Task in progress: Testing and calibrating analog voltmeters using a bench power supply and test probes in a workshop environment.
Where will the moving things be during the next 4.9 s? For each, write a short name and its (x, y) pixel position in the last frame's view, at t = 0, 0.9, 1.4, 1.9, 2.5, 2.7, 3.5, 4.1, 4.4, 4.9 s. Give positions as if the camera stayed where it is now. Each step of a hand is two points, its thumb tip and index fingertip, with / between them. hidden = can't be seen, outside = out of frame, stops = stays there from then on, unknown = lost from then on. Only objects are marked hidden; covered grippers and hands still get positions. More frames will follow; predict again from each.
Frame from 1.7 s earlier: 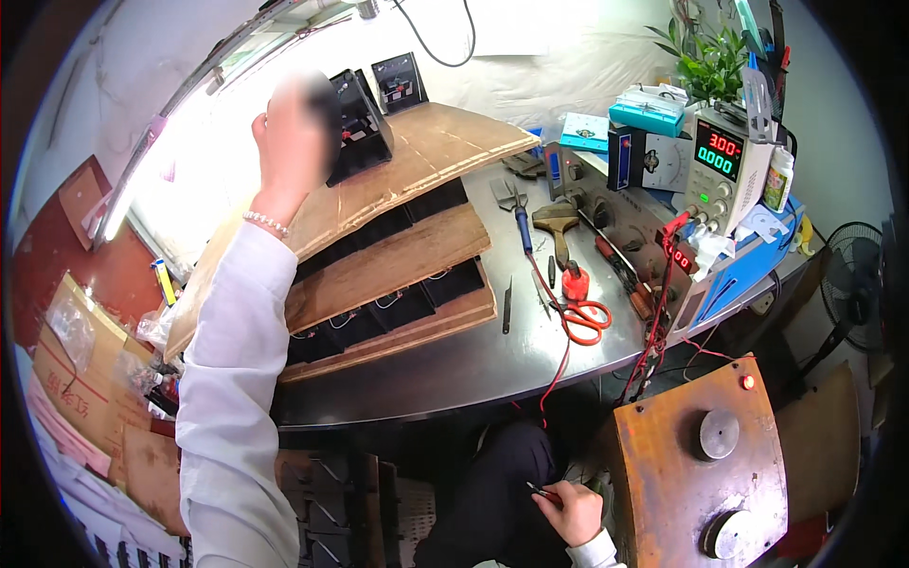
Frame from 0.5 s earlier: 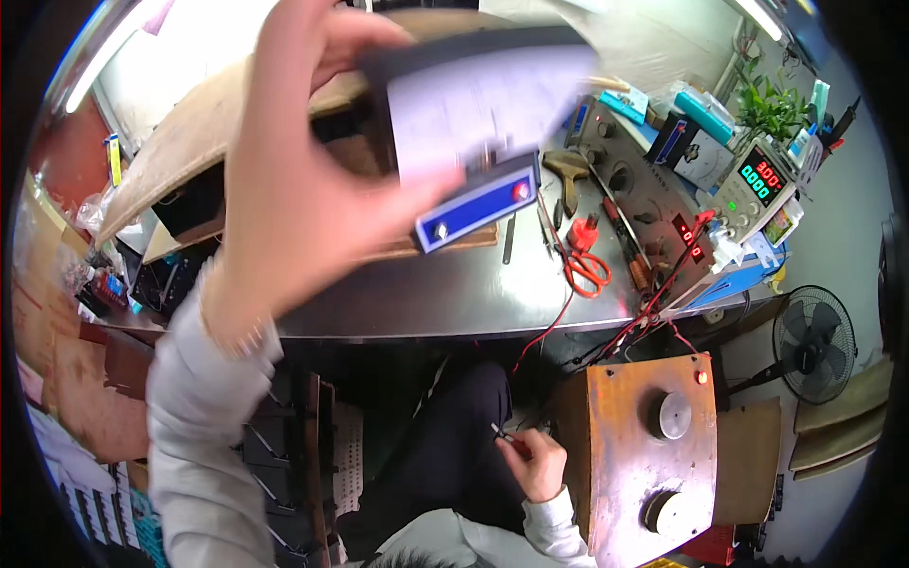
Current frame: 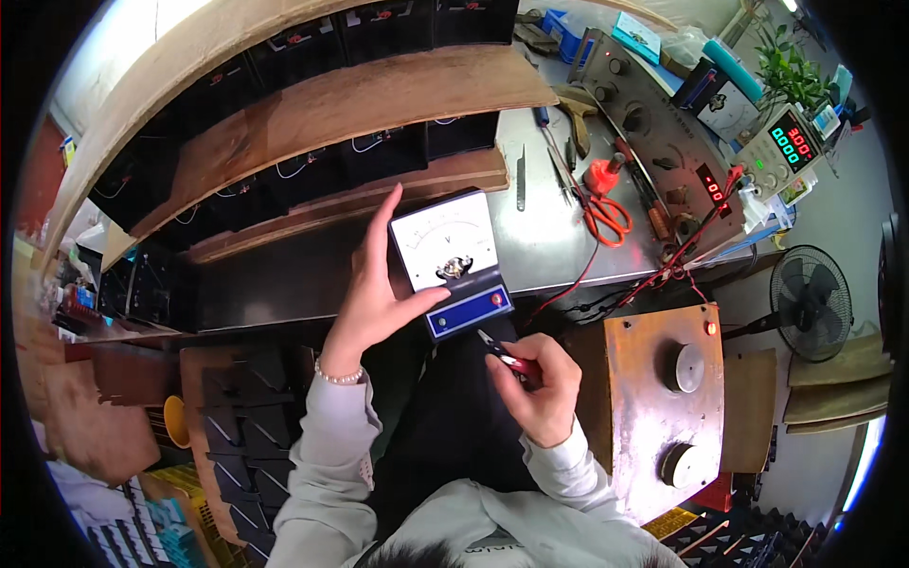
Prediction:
analog voltmeter with white dial and blue panel: (452, 264) (451, 267) (454, 263) (517, 327) (697, 459) (699, 458) (699, 460) (583, 351) (462, 286) (461, 269)
red alligator clip test lead: (520, 365) (527, 335) (512, 318) hidden hidden hidden hidden hidden hidden (516, 334)
black alligator clip test lead: (491, 344) (452, 341) (455, 337) hidden hidden hidden hidden hidden hidden (460, 346)
left hand: (441, 287)/(398, 188) (448, 288)/(392, 185) (447, 291)/(394, 185) (495, 365)/(480, 276) (520, 412)/(540, 387) (527, 429)/(549, 403) (517, 434)/(539, 410) (488, 375)/(462, 313) (457, 324)/(396, 230) (450, 299)/(402, 194)
right hand: (491, 363)/(510, 351) (512, 341)/(534, 330) (500, 328)/(518, 318) (473, 384)/(566, 312) (671, 452)/(706, 481) (671, 449)/(708, 480) (672, 453)/(707, 480) (546, 388)/(641, 331) (470, 340)/(527, 260) (508, 347)/(526, 332)

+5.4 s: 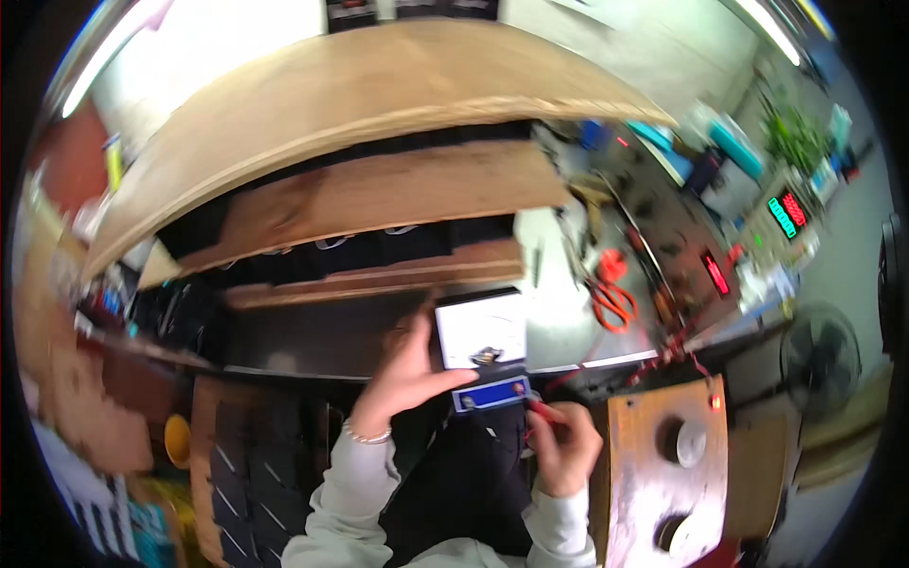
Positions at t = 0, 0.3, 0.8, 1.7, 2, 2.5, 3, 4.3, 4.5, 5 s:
analog voltmeter with white dial and blue panel: (483, 349) (446, 389) (219, 394) hidden hidden hidden hidden hidden hidden hidden
analog voltmeter with white dial and blue panel: outside outside outside outside outside outside outside (281, 44) (255, 62) outside
analog voltmeter with white dial and blue panel: outside outside outside outside outside outside outside (353, 7) (336, 21) (436, 23)
red alligator clip test lead: (543, 410) (522, 456) (555, 447) (640, 454) (628, 453) hidden hidden hidden hidden (625, 445)
black alligator clip test lead: (489, 433) (495, 443) (533, 436) hidden hidden hidden hidden hidden hidden hidden
left hand: (474, 373)/(439, 290) (442, 414)/(379, 369) (203, 418)/(203, 376) (193, 264)/(246, 200) (365, 3)/(414, 3) outside/(470, 8) outside outside (295, 2)/(281, 6) (353, 25)/outside
right hand: (541, 416)/(553, 412) (497, 459)/(508, 448) (537, 444)/(543, 438) (636, 444)/(636, 448) (626, 444)/(625, 448) (612, 461)/(616, 461) (607, 461)/(610, 462) (615, 453)/(615, 450) (624, 445)/(623, 445) (620, 432)/(623, 440)

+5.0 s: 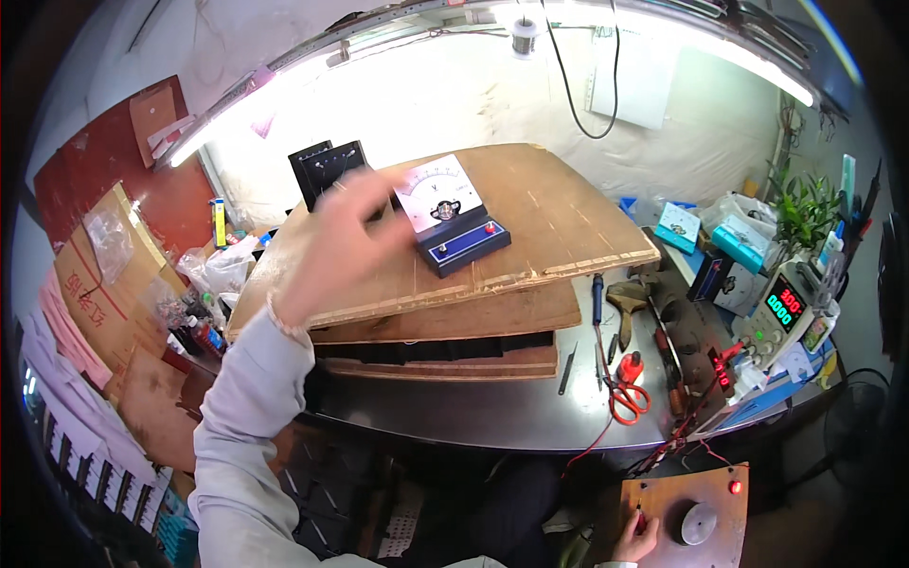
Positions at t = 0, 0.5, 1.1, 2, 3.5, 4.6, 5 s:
analog voltmeter with white dial and blue panel: (308, 169) (308, 169) (328, 172) (400, 445) (489, 432) (498, 448) outside
analog voltmeter with white dial and blue panel: (344, 176) (333, 218) (375, 240) stops
red alligator clip test lead: (641, 523) (638, 518) (643, 521) (607, 525) (536, 496) (531, 487) hidden
black alligator clip test lead: hidden hidden hidden (595, 511) (483, 480) hidden hidden
left hand: (399, 212)/(390, 175) (325, 250)/(331, 223) (321, 172)/(316, 121) (398, 486)/(404, 478) (483, 447)/(463, 381) (493, 465)/(481, 402) outside/(580, 542)
right hand: (638, 510)/(640, 518) (637, 505)/(641, 513) (639, 506)/(645, 513) (587, 518)/(599, 516) (522, 496)/(544, 488) (506, 495)/(544, 464) outside

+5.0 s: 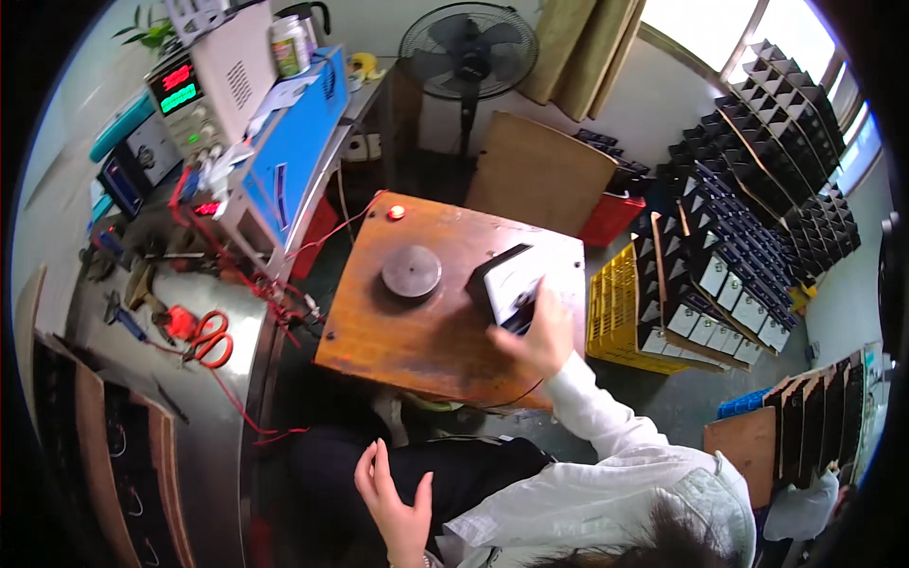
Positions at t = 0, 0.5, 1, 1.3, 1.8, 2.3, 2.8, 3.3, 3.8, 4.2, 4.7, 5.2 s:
analog voltmeter with white dial and blue panel: (508, 288) (541, 269) (536, 267) (534, 267) (549, 259) (272, 491) (224, 509) (229, 507) (228, 507) (237, 509) outside outside
red alligator clip test lead: hidden hidden hidden hidden hidden hidden (278, 490) (287, 486) (285, 488) (314, 472) (369, 519) (363, 441)
black alligator clip test lead: hidden hidden hidden hidden hidden hidden (278, 533) (284, 532) (283, 534) (294, 535) (364, 533) (359, 539)
left hand: (424, 473)/(380, 444) (414, 494)/(401, 474) (417, 499)/(407, 475) (418, 505)/(405, 482) (412, 503)/(390, 479) (291, 528)/(228, 553) (250, 525)/(177, 515) (254, 526)/(175, 513) (250, 524)/(173, 514) (257, 527)/(186, 518) unknown
right hand: (493, 336)/(541, 279) (514, 299)/(568, 265) (511, 299)/(570, 262) (513, 300)/(568, 258) (523, 294)/(564, 258) (316, 509)/(257, 439) (294, 497)/(250, 450) (309, 497)/(281, 465) (300, 495)/(282, 480) (319, 480)/(317, 471) (373, 530)/(359, 525) (362, 452)/(351, 445)

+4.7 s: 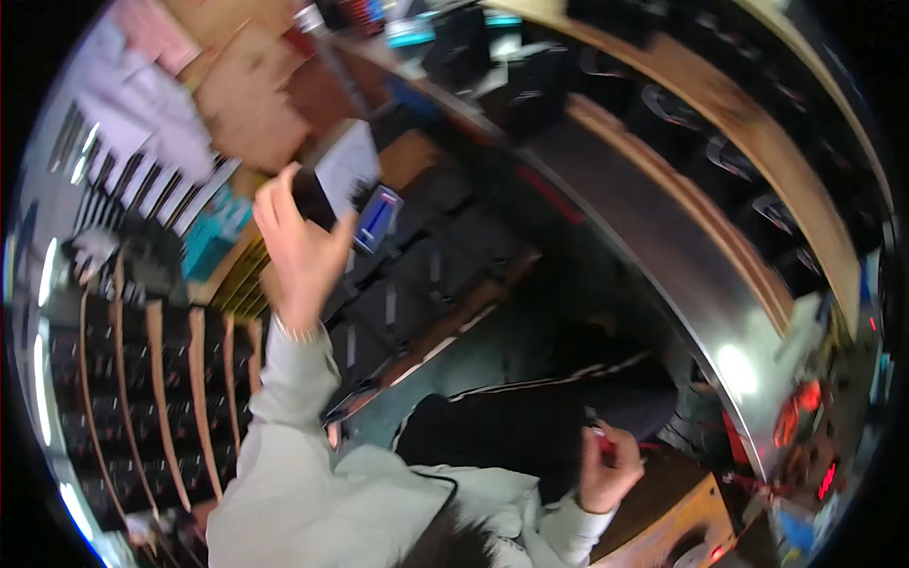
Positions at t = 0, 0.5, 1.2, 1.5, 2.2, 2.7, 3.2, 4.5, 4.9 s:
analog voltmeter with white dial and blue panel: (348, 185) (268, 278) hidden hidden hidden hidden hidden hidden hidden
analog voltmeter with white dial and blue panel: hidden hidden hidden hidden (698, 353) (699, 349) (696, 344) (648, 523) outside
red alligator clip test lead: (605, 444) (640, 458) (589, 425) (607, 475) (636, 431) (664, 442) (672, 415) hidden hidden
black alligator clip test lead: (592, 422) (597, 421) (604, 419) (618, 467) (668, 409) (681, 404) (678, 403) hidden hidden
left hand: (343, 219)/(306, 170) (265, 291)/(257, 256) unknown
right hand: (590, 433)/(604, 428) (631, 448)/(641, 443) (592, 431)/(610, 425) (610, 471)/(621, 471) (649, 420)/(667, 426) (670, 439)/(682, 450) (676, 425)/(693, 429) (620, 529)/outside outside

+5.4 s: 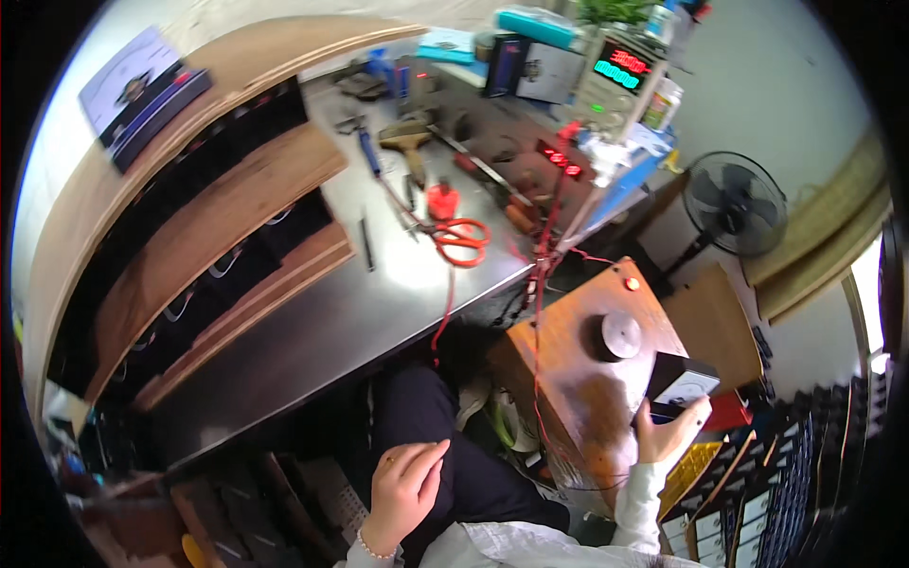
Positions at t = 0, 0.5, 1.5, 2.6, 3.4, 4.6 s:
analog voltmeter with white dial and blue panel: (679, 389) (335, 368) (334, 362) (338, 322) stops
red alligator clip test lead: hidden hidden (454, 395) (385, 479) stops
black alligator clip test lead: hidden hidden (353, 429) (348, 388) stops
small red-tipped glue applicator: (442, 187) (442, 187) (442, 187) (453, 183) (458, 161) (375, 266)
left hand: (442, 465)/(446, 441) (341, 397)/(277, 330) (334, 385)/(269, 321) (333, 351)/(335, 319) (331, 355)/(335, 322) (334, 352)/(339, 316)
right hand: (639, 403)/(699, 395) (361, 416)/(387, 333) (435, 415)/(444, 398) (449, 184)/(454, 177) (463, 163)/(477, 143) (406, 267)/(415, 247)

